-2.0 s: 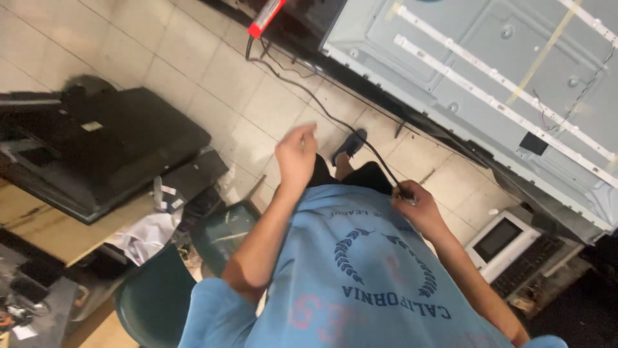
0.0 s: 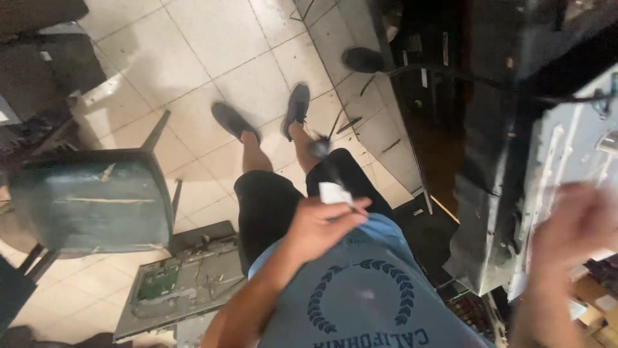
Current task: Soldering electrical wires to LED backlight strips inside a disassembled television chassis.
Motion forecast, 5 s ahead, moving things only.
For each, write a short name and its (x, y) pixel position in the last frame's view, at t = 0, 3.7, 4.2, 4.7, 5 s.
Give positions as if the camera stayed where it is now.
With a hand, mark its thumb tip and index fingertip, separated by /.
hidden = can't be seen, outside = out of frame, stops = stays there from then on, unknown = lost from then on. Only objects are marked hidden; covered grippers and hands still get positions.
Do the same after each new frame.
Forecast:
black power cord with plug: (326, 169) (389, 63) (385, 106) (383, 128) (267, 124)
left hand: (362, 219)/(365, 210) (354, 106)/(358, 87) (343, 143)/(344, 123) (349, 200)/(348, 200) (364, 175)/(347, 156)

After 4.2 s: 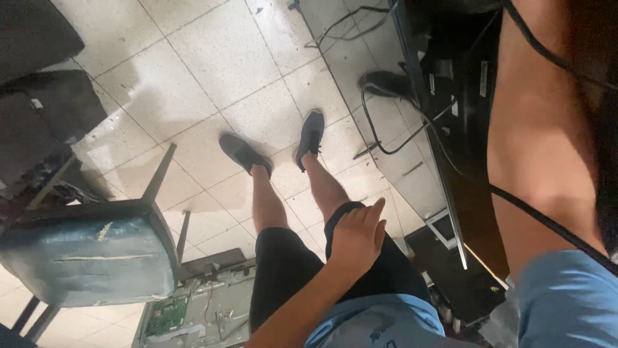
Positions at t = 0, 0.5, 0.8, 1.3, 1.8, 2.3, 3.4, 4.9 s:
red-handled soldering iron: hidden hidden (320, 134) (386, 92) outside outside outside (533, 222)
black power cord with plug: (451, 208) (433, 207) (296, 257) (296, 257) (573, 283) hidden outside outside
white spool of solder wire: hidden hidden (583, 95) outside outside outside outside (537, 322)
left hand: (382, 223)/(385, 201) (393, 311)/(391, 309) (426, 319)/(400, 281) (463, 273)/(428, 178) unknown

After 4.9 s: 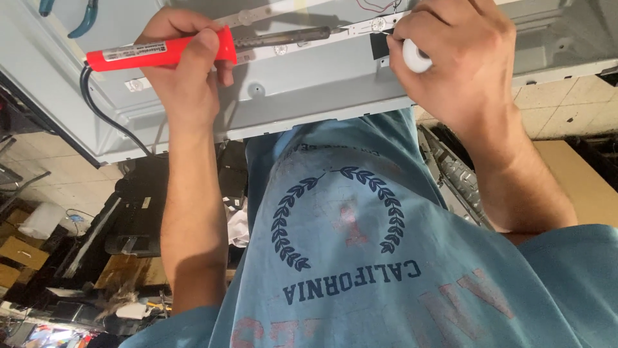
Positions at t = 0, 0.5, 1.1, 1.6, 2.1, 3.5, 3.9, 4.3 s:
red-handled soldering iron: (220, 45) (228, 8) hidden hidden hidden hidden hidden hidden
black power cord with plug: (108, 121) (97, 91) hidden hidden hidden hidden hidden hidden
left hand: (211, 32)/(214, 36) outside unknown
right hand: (403, 23)/(405, 40) (396, 25)/(393, 36) (404, 24)/(393, 41) stops

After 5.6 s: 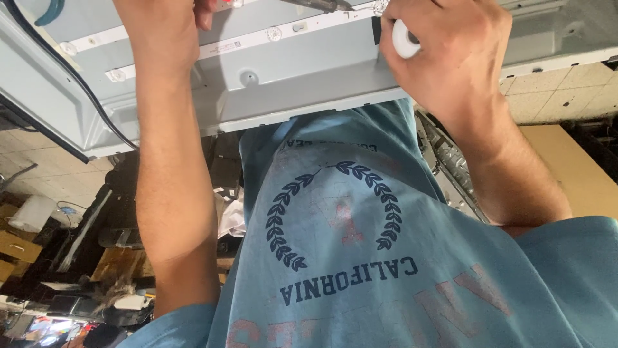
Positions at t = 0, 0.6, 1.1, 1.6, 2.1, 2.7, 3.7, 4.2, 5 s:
white spool of solder wire: (406, 39) (461, 55) (450, 60) (441, 34) (419, 28) (407, 26) (400, 29) stops
right hand: (405, 16)/(394, 29) (486, 20)/(438, 30) (419, 49)/(424, 50) (395, 27)/(400, 38) (399, 21)/(401, 35) (393, 14)/(399, 27) (387, 11)/(386, 29) stops

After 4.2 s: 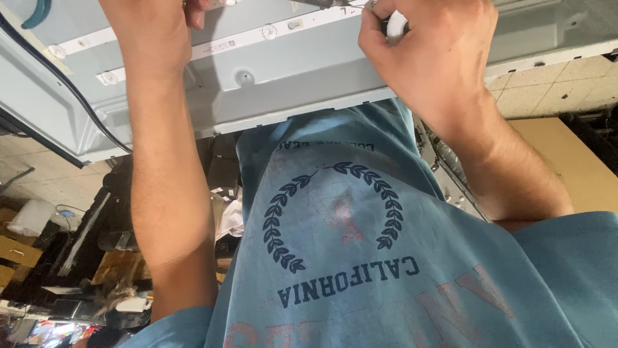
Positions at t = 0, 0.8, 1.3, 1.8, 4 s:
right hand: (383, 7)/(385, 26) (385, 7)/(385, 26) (386, 6)/(389, 28) (391, 6)/(399, 29) (391, 8)/(398, 29)

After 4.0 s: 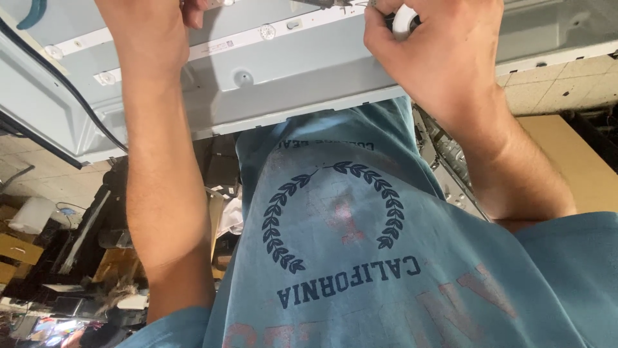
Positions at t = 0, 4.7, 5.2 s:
right hand: (391, 7)/(397, 28) (379, 13)/(378, 26) (379, 4)/(380, 13)

